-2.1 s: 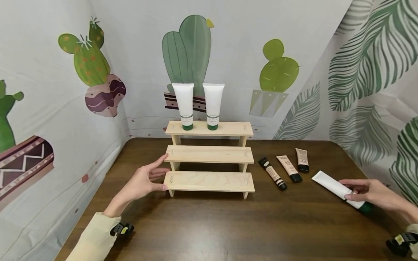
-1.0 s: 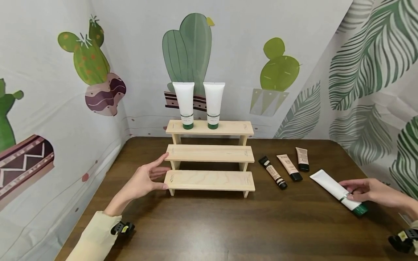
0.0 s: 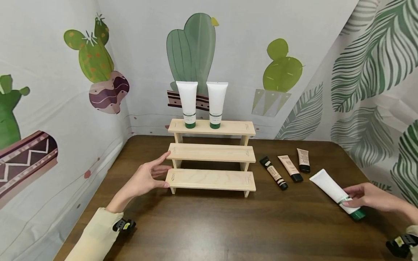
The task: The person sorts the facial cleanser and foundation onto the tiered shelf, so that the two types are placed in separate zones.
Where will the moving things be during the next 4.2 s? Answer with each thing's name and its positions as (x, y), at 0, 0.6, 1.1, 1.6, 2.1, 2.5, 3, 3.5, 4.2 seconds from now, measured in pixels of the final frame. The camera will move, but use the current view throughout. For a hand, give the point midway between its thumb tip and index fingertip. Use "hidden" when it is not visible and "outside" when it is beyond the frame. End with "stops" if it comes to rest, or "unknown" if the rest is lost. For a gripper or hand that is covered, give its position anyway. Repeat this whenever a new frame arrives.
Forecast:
white cleanser tube with green cap: (336, 194) (335, 189) (327, 177) (312, 167) (297, 156) (288, 146) (278, 129) (267, 107) (245, 103)
right hand: (344, 198) (344, 193) (335, 184) (319, 173) (304, 161) (294, 152) (282, 136) (268, 116) (245, 111)

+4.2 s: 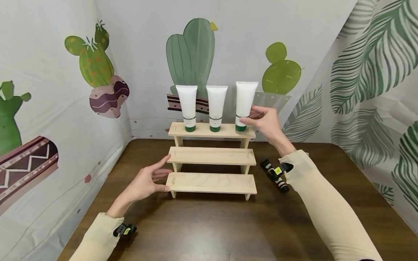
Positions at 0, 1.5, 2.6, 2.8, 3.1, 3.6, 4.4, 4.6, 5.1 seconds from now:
right hand: (245, 113) (240, 117) (260, 127) (269, 135) (275, 147) (281, 162) (288, 173) (288, 174) (280, 173)

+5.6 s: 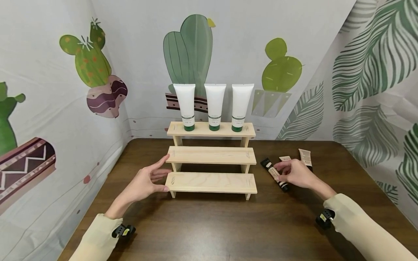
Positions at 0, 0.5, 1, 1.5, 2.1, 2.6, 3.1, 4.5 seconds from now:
slim black and beige foundation tube: (275, 174) (274, 176) (274, 179) (274, 179) (274, 180) (275, 177) (279, 173) (266, 157)
right hand: (275, 173) (275, 176) (277, 179) (278, 181) (278, 185) (279, 183) (283, 178) (268, 161)

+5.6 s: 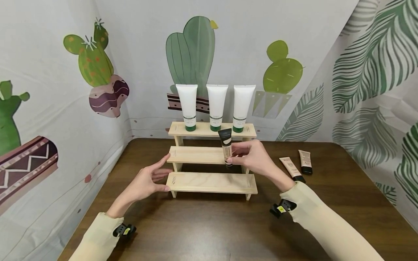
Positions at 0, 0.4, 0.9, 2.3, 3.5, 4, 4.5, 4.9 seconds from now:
slim black and beige foundation tube: (227, 148) (215, 145) (199, 143) (187, 140) stops
right hand: (228, 155) (215, 152) (199, 150) (187, 145) (209, 148) (231, 151) (255, 153) (272, 158)

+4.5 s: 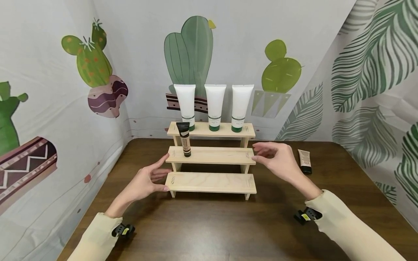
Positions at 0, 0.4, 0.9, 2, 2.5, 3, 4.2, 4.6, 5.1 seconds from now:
pink BB cream tube with black cap: (291, 169) (291, 169) (291, 169) (291, 169) (291, 169) (291, 169) (286, 174) stops
right hand: (254, 152) (270, 157) (286, 165) (301, 170) (299, 169) (294, 167) (287, 175) stops

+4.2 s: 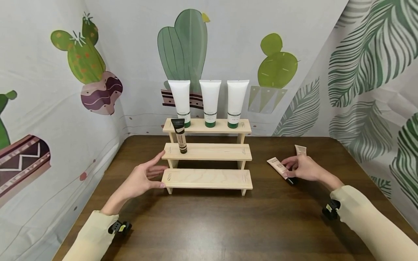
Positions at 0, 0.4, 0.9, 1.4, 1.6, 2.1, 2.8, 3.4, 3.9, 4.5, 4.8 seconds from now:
pink BB cream tube with black cap: (281, 170) (281, 172) (281, 174) (280, 173) (280, 173) (280, 174) (278, 176) (277, 176) (276, 174) (276, 170) (273, 168)
right hand: (284, 170) (283, 173) (284, 173) (284, 174) (284, 174) (282, 175) (280, 178) (278, 177) (278, 174) (279, 171) (275, 169)

